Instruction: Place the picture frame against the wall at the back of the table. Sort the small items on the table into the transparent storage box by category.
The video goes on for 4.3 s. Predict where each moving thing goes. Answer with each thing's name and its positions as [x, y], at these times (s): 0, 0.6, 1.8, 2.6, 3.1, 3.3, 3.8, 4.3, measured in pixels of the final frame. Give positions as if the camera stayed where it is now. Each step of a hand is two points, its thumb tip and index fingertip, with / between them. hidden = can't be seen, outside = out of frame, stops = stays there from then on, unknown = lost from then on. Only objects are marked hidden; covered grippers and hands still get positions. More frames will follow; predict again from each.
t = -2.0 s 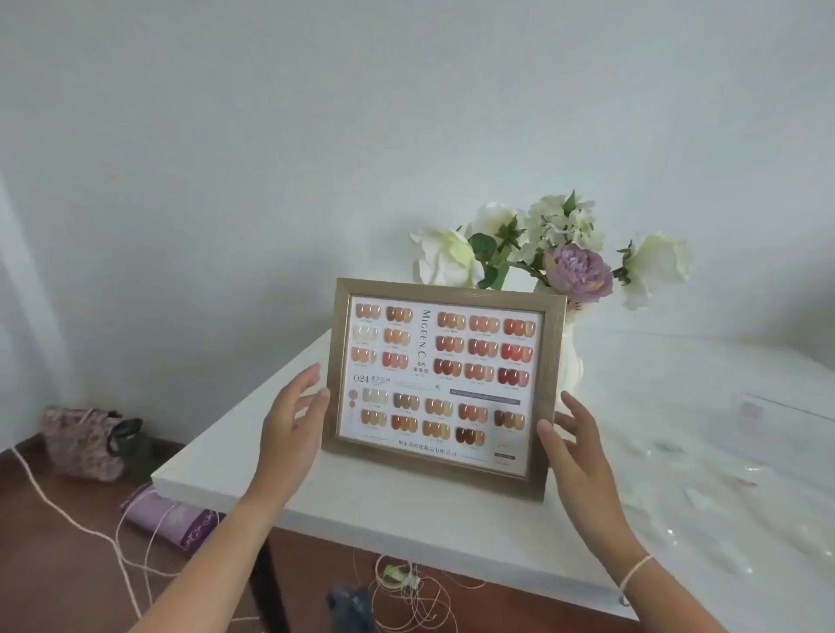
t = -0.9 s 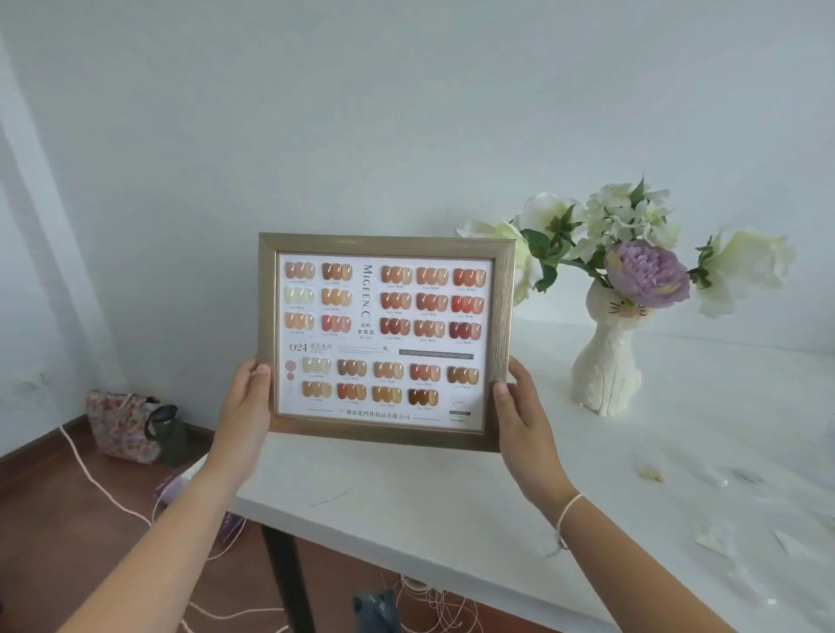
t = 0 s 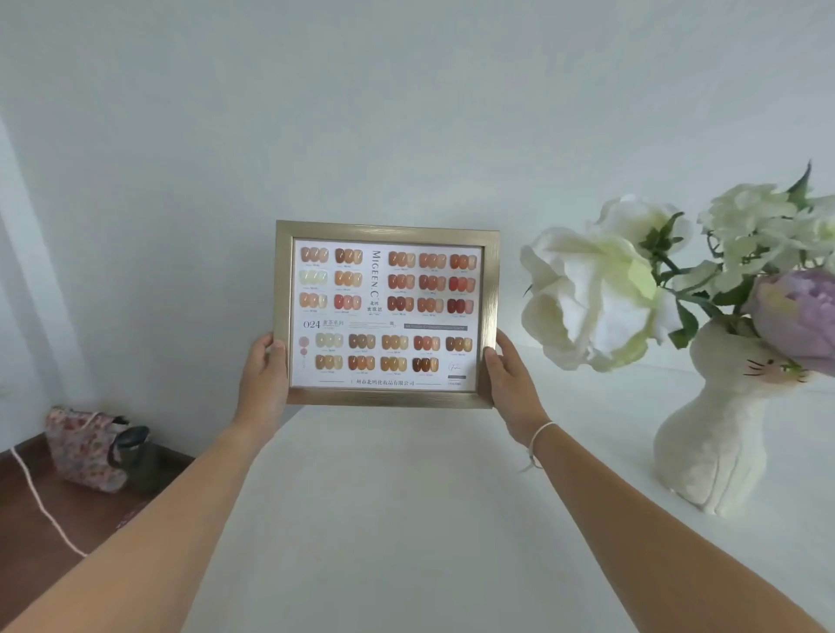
gold picture frame with nail color chart: [386, 315] [433, 318] [470, 323] stops
left hand: [275, 342]/[287, 334] [342, 344]/[349, 335] [381, 345]/[389, 337] [370, 371]/[363, 353] [381, 434]/[381, 412] [407, 462]/[409, 437] [551, 504]/[555, 476] [768, 570]/[774, 547]
right hand: [489, 349]/[482, 330] [529, 358]/[515, 373] [565, 355]/[564, 335] [573, 389]/[582, 366] [609, 464]/[610, 428] [630, 493]/[625, 456] [721, 548]/[701, 512] outside

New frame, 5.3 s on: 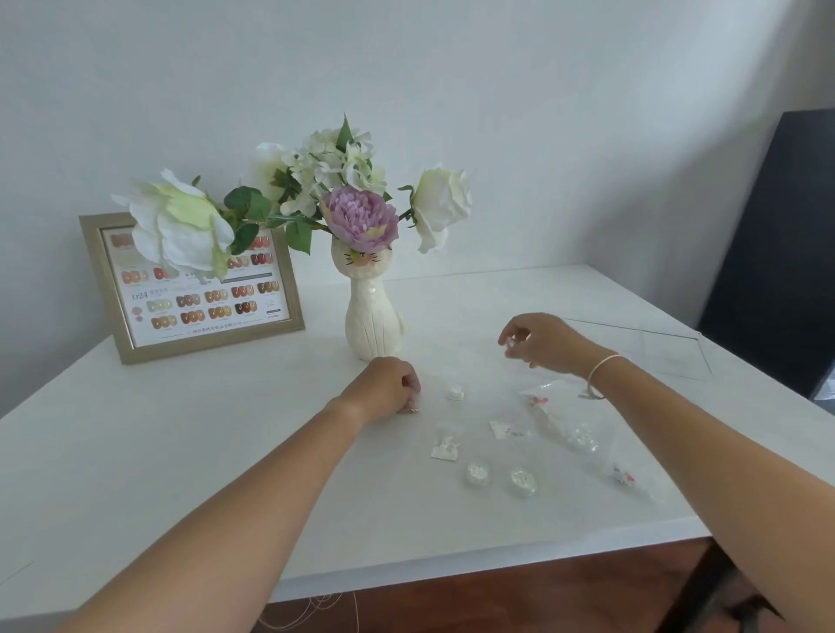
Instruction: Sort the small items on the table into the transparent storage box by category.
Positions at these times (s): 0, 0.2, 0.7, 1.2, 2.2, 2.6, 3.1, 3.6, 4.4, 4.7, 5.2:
small packet of gold charms: [410, 406] [426, 389] [512, 324] [550, 338] [539, 362] stops
small packet of dark silver charms: [514, 343] [554, 311] [587, 320] [596, 300] [550, 366] [550, 366] [550, 366] [550, 366] [550, 366] [550, 366] hidden
small packet of white charms: [506, 429] [506, 429] [506, 429] [506, 429] [506, 429] [506, 429] [503, 425] [512, 424] [561, 332] [562, 356] [562, 356]
small packet of rhinestone charms: [445, 446] [445, 446] [445, 446] [445, 446] [445, 446] [445, 446] [445, 446] [445, 446] [450, 445] [450, 443] [511, 353]
left hand: [397, 389]/[416, 394] [419, 369]/[427, 373] [495, 303]/[510, 305] [539, 312]/[555, 318] [475, 377]/[483, 362] [465, 390]/[475, 374] [451, 398]/[464, 381] [455, 431]/[466, 410] [452, 430]/[460, 425] [451, 432]/[459, 424] [507, 340]/[517, 332]
right hand: [510, 348]/[500, 345] [549, 318]/[543, 316] [587, 320]/[589, 310] [605, 311]/[588, 297] [547, 324]/[541, 328] [515, 409]/[504, 402] [500, 433]/[487, 411] [508, 413]/[485, 399] [572, 311]/[546, 312] [565, 323]/[546, 304] [564, 370]/[556, 370]

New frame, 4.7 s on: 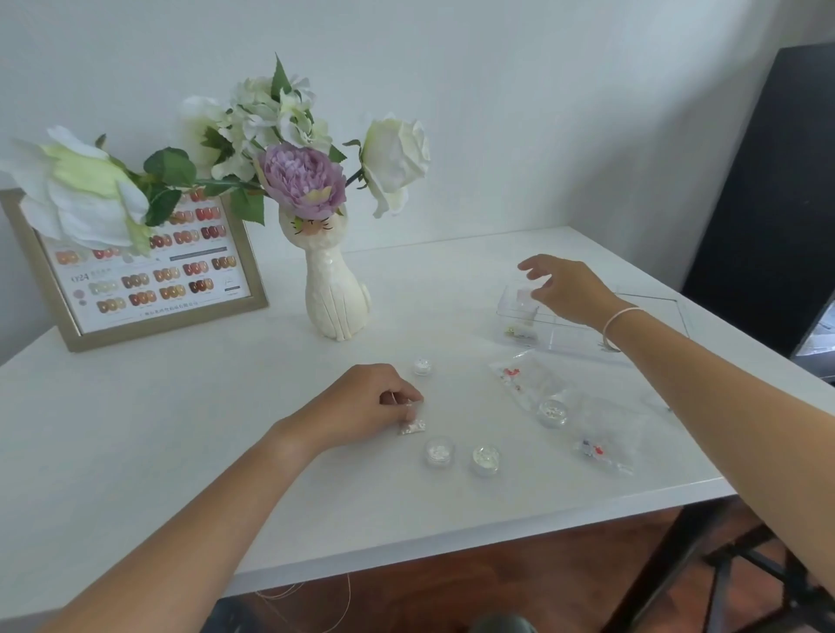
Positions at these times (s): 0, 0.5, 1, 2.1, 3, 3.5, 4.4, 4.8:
small packet of rhinestone charms: [412, 424] [474, 325] [532, 290] hidden hidden hidden hidden hidden
small round clear jar: [552, 412] [552, 412] [555, 416] [573, 333] [606, 281] [616, 277] [596, 298] [594, 317]
small round clear jar: [423, 368] [423, 368] hidden [424, 366] [541, 293] [579, 296] [570, 314] [570, 314]
left hand: [414, 411]/[424, 403] [471, 312]/[482, 302] [529, 277]/[533, 275] [433, 376]/[439, 360] [544, 298]/[549, 294] [581, 300]/[578, 295] [565, 287]/[570, 291] [497, 340]/[511, 334]
right hand: [538, 290]/[518, 270] [534, 341]/[523, 342] [540, 430]/[525, 404] [562, 344]/[564, 327] [600, 281]/[604, 279] [610, 276]/[619, 272] [596, 301]/[599, 296] [592, 318]/[596, 311]

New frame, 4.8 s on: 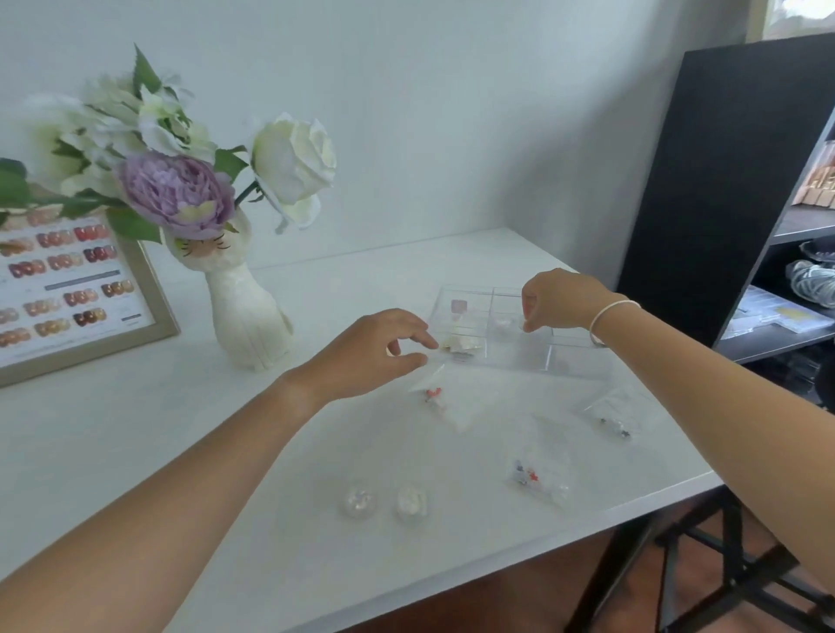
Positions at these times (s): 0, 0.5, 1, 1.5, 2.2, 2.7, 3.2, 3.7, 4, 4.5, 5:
small round jar of pearl beads: [359, 500] [359, 500] [361, 501] [371, 482] [503, 310] [503, 333] [499, 334] [500, 342] stops
small round jar of white beads: [411, 502] [411, 502] [413, 495] [433, 455] [553, 289] [558, 295] [531, 315] [528, 330] [526, 340] [526, 347] [526, 350]
left hand: [426, 359]/[440, 352] [374, 432]/[387, 423] [361, 524]/[372, 492] [373, 496]/[381, 482] [507, 313]/[505, 304] [508, 329]/[507, 325] [505, 327]/[505, 322] [457, 319]/[470, 318] [433, 348]/[442, 329] [444, 390]/[448, 371] [435, 391]/[447, 368]
right hand: [526, 325]/[529, 318] [497, 311]/[500, 315] [389, 525]/[381, 490] [421, 481]/[415, 453] [545, 293]/[553, 286] [550, 293]/[559, 290] [524, 316]/[533, 310] [522, 336]/[533, 329] [519, 345]/[533, 332] [521, 352]/[527, 343] [520, 319]/[529, 320]

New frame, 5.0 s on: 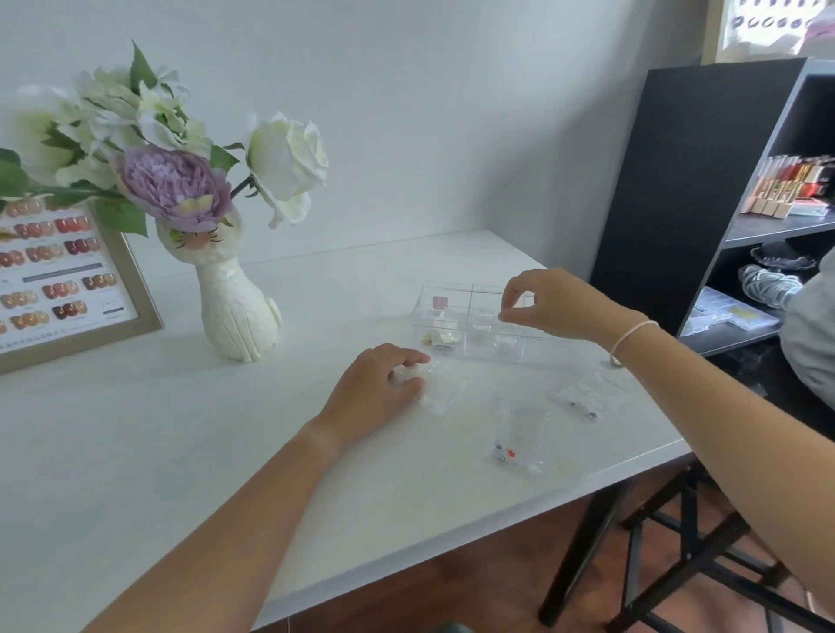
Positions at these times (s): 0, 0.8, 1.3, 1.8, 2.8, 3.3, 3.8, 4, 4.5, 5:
clear bag with red charms: [434, 386] [414, 396] [413, 379] [486, 305] [543, 326] [538, 345] [538, 345] [538, 345] hidden hidden
clear bag with blue and red charms: [519, 440] [516, 437] [526, 407] [580, 307] [618, 264] [607, 270] [551, 329] stops
left hand: [419, 379]/[430, 358] [395, 377]/[412, 371] [411, 355]/[420, 346] [473, 277]/[501, 263] [538, 282]/[561, 288] [522, 278]/[538, 262] [445, 296]/[438, 271] [437, 308]/[421, 283] [445, 317]/[430, 292] [444, 319]/[427, 294]
right hand: [498, 312]/[507, 312] [496, 422]/[490, 391] [508, 383]/[499, 360] [599, 294]/[577, 259] [654, 237]/[647, 224] [634, 240]/[623, 226] [550, 280]/[535, 277] [541, 290]/[530, 288] [599, 340]/[605, 341] [592, 389]/[602, 376]

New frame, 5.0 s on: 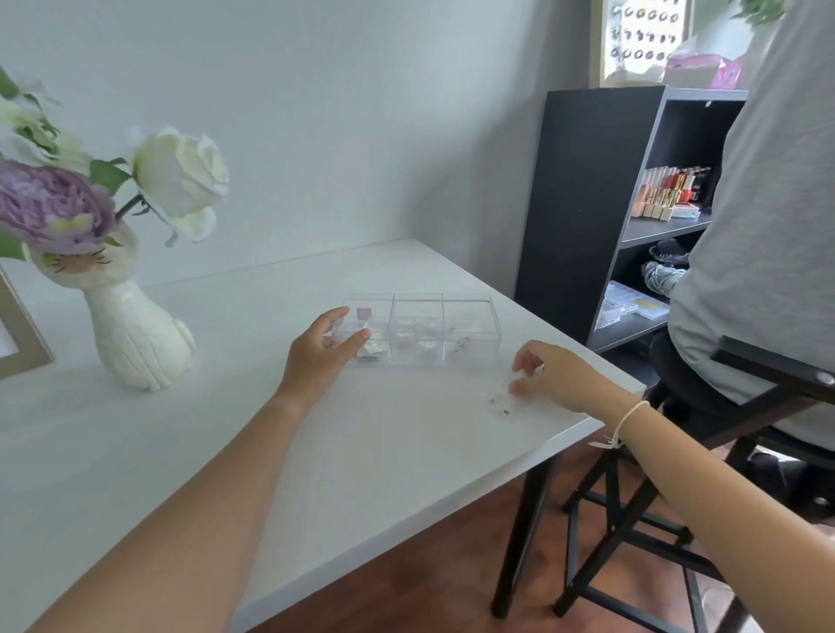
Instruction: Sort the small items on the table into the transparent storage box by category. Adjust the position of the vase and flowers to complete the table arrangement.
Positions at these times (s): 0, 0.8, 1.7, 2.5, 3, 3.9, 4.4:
transparent divided storage box: [419, 334] [418, 331] [418, 331] [391, 307] [375, 275] [368, 257] [368, 257]
clear bag with dark charms: [506, 399] [480, 311] hidden hidden hidden hidden hidden
left hand: [365, 330]/[348, 307] [365, 331]/[348, 307] [365, 330]/[342, 303] [340, 317]/[332, 332] [335, 278]/[328, 283] [330, 263]/[311, 261] [331, 268]/[329, 268]
right hand: [507, 385]/[514, 373] [484, 281]/[458, 280] [465, 332]/[500, 307] [438, 313]/[454, 285] [412, 274]/[416, 261] [400, 258]/[404, 243] [410, 260]/[425, 237]

